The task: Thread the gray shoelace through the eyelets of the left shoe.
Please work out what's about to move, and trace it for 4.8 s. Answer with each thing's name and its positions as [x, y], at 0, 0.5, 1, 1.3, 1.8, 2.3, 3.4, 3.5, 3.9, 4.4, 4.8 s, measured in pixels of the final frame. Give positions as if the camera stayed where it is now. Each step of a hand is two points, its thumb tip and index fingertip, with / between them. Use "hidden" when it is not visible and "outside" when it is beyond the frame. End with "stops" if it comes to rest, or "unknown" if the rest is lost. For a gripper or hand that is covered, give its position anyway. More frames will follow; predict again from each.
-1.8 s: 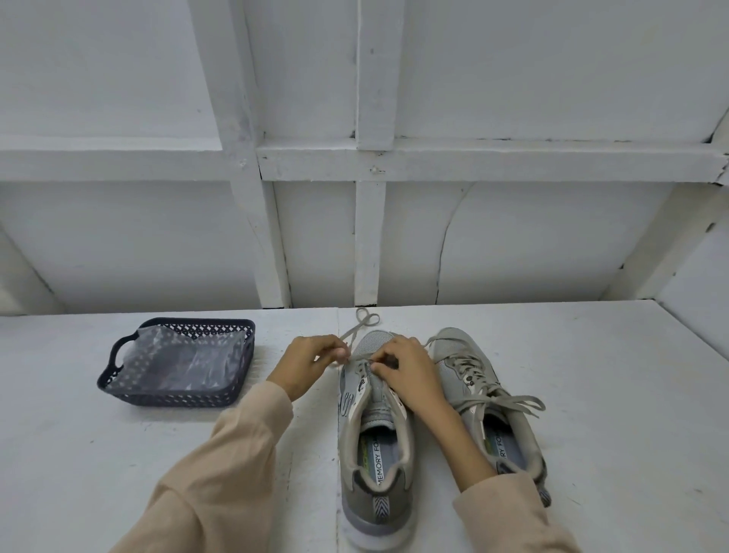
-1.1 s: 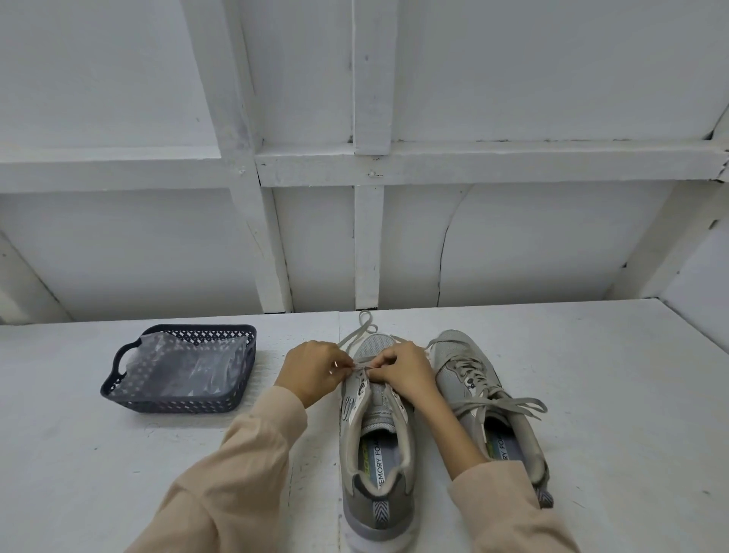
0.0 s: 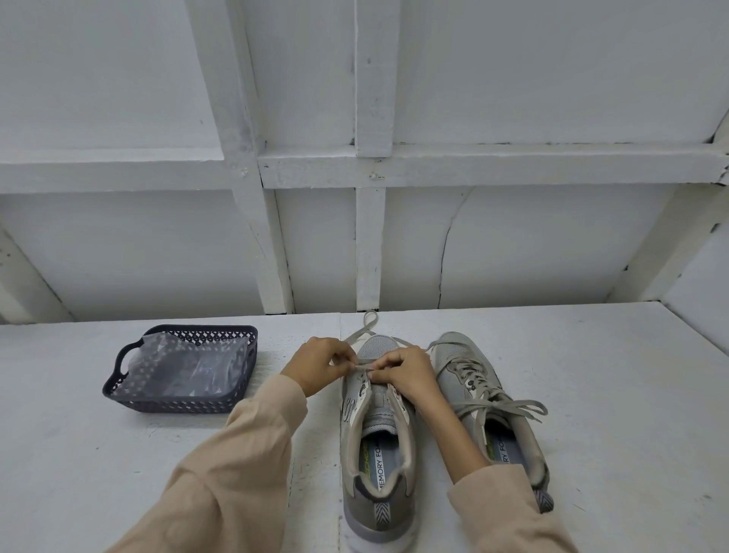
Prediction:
gray shoelace: [363, 364] [365, 363] [365, 363] [364, 364] [363, 365] [366, 361] [370, 336] [369, 335] [369, 334] [371, 340] [376, 296]
left hand: [351, 366]/[356, 365] [355, 363]/[358, 359] [357, 363]/[361, 362] [352, 360]/[357, 360] [359, 377]/[364, 368] [377, 379]/[372, 363] [373, 346]/[373, 352] [375, 345]/[375, 350] [394, 360]/[391, 346] [400, 369]/[397, 365] [399, 371]/[399, 365]
right hand: [365, 381]/[367, 372] [364, 379]/[368, 370] [365, 380]/[370, 375] [363, 378]/[366, 373] [363, 377]/[365, 370] [373, 369]/[378, 371] [373, 343]/[368, 335] [372, 342]/[367, 335] [371, 343]/[368, 338] [367, 333]/[365, 335] [380, 236]/[378, 237]

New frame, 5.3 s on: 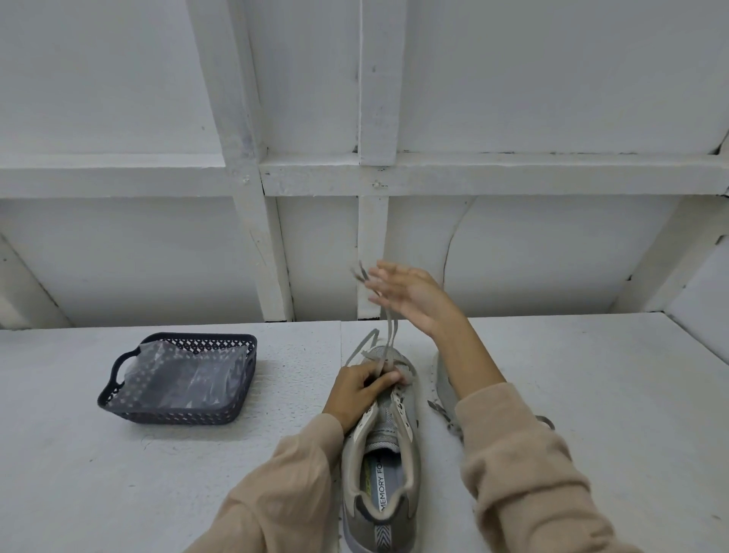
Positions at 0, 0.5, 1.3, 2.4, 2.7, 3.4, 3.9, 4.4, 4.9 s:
gray shoelace: [390, 331] [374, 350] [378, 313] [385, 354] [379, 346] [378, 334] [375, 333] [377, 323] [385, 321]
left hand: [396, 373]/[403, 379] [395, 374]/[379, 393] [398, 379]/[398, 377] [399, 379]/[389, 388] [395, 387]/[398, 373] [396, 387]/[403, 373] [400, 386]/[409, 367] [399, 386]/[406, 365] [381, 305]/[394, 315]
right hand: [377, 277]/[375, 269] [371, 356]/[391, 365] [379, 260]/[381, 261] [380, 357]/[395, 365] [374, 347]/[380, 346] [371, 312]/[373, 313] [366, 314]/[369, 314] [365, 293]/[368, 292] [372, 297]/[380, 284]

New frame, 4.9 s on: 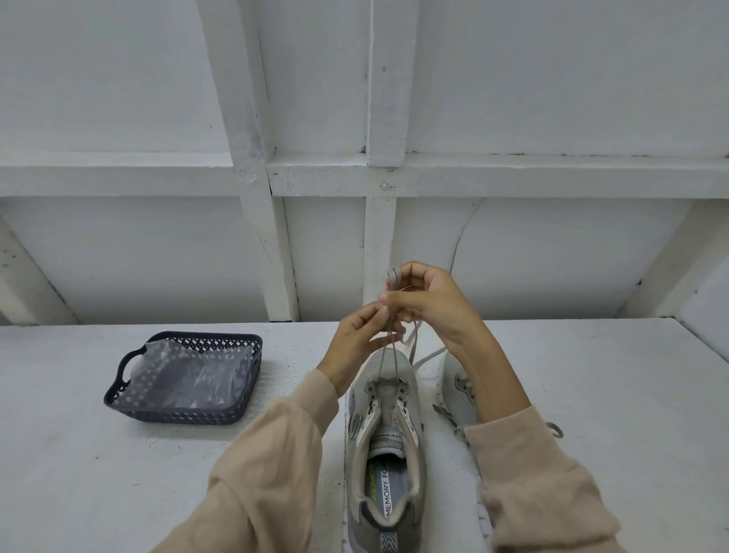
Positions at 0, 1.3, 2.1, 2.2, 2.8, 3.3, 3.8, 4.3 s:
gray shoelace: [392, 324] [388, 306] [404, 333] [405, 333] [338, 322] [339, 342] [365, 343] [386, 357]
left hand: [388, 308]/[401, 318] [379, 317]/[377, 306] [398, 331]/[397, 338] [403, 331]/[399, 332] [314, 328]/[314, 329] [293, 350]/[295, 350] [344, 350]/[342, 343] [385, 398]/[392, 380]
right hand: [379, 299]/[388, 287] [400, 294]/[415, 260] [400, 317]/[422, 288] [396, 318]/[418, 290] [444, 298]/[469, 290] [507, 296]/[506, 286] [406, 366]/[405, 366] [412, 386]/[403, 386]

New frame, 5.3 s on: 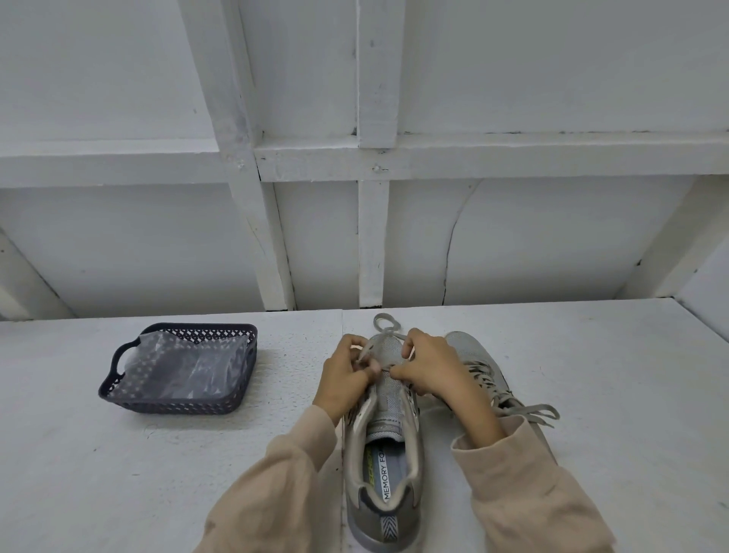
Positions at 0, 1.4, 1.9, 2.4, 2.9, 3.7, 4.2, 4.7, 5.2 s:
gray shoelace: [382, 340] [339, 321] [391, 334] [379, 344] [357, 338] [372, 337] [372, 336] [375, 336] [381, 341]
left hand: [377, 368]/[370, 350] [278, 332]/[281, 320] [386, 340]/[389, 328] [378, 360]/[384, 351] [351, 343]/[357, 341] [357, 368]/[356, 364] [365, 375]/[363, 373] [372, 375]/[354, 355] [375, 379]/[362, 359]
right hand: [388, 371]/[405, 356] [431, 296]/[431, 291] [368, 292]/[362, 289] [348, 295]/[344, 291] [363, 315]/[366, 292] [371, 381]/[368, 377] [367, 380]/[367, 378] [388, 334]/[389, 339] [385, 312]/[386, 318]

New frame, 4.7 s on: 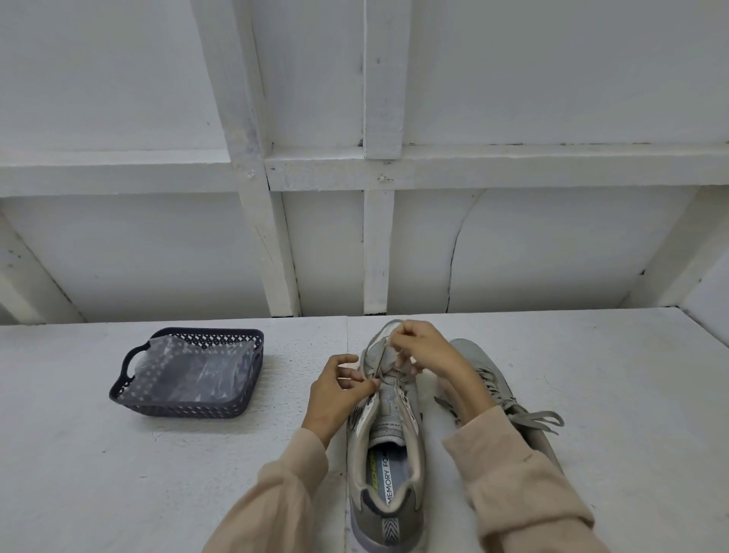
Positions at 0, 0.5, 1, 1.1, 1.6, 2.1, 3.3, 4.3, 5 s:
gray shoelace: [379, 342] [385, 347] [381, 342] [378, 337] [379, 331] [394, 289] [386, 343] [385, 303] [397, 341]
left hand: [376, 381]/[359, 360] [379, 384]/[367, 365] [385, 367]/[356, 332] [396, 361]/[376, 325] [411, 370]/[409, 361] [410, 369]/[410, 363] [411, 374]/[408, 366] [406, 381]/[409, 372] [409, 377]/[403, 345]
right hand: [393, 340]/[393, 345] [389, 318]/[390, 324] [378, 311]/[380, 311] [377, 302]/[377, 300] [375, 299]/[377, 296] [393, 212]/[407, 213] [372, 334]/[382, 337] [373, 240]/[368, 243] [393, 358]/[397, 365]

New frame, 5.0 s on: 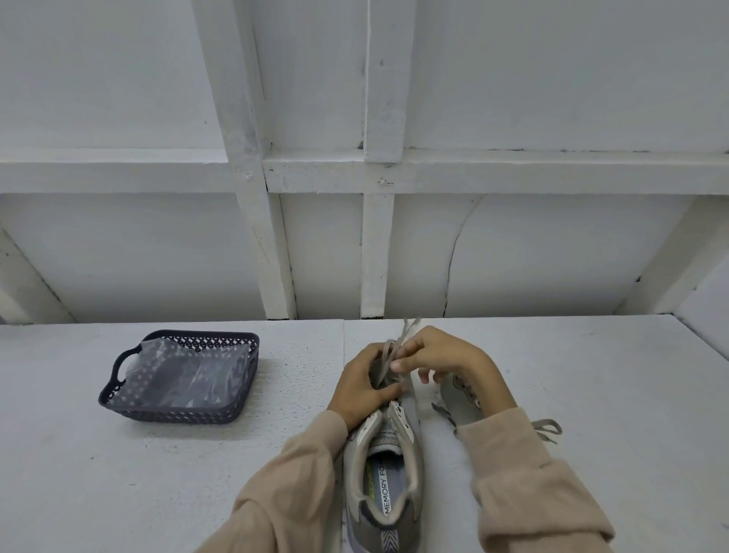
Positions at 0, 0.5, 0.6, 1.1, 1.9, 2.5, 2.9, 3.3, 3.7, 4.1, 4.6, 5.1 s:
gray shoelace: [395, 347] [387, 351] [385, 348] [380, 347] [392, 322] [400, 310] [374, 313] [361, 328] [391, 344] [388, 355] [388, 355] [380, 347]
left hand: [407, 384]/[402, 351] [400, 387]/[397, 357] [399, 387]/[396, 359] [406, 384]/[404, 360] [392, 329]/[392, 328] [400, 290]/[399, 281] [361, 317]/[362, 314] [337, 343]/[338, 342] [375, 366]/[375, 372] [385, 402]/[390, 387] [389, 401]/[391, 383] [366, 366]/[362, 346]
right hand: [391, 364]/[395, 371] [372, 365]/[388, 365] [372, 356]/[386, 356] [367, 339]/[378, 339] [405, 300]/[405, 291] [421, 240]/[413, 235] [492, 231]/[477, 225] [510, 236]/[501, 233] [412, 366]/[413, 359] [413, 390]/[411, 395] [407, 389]/[406, 393] [399, 390]/[399, 375]

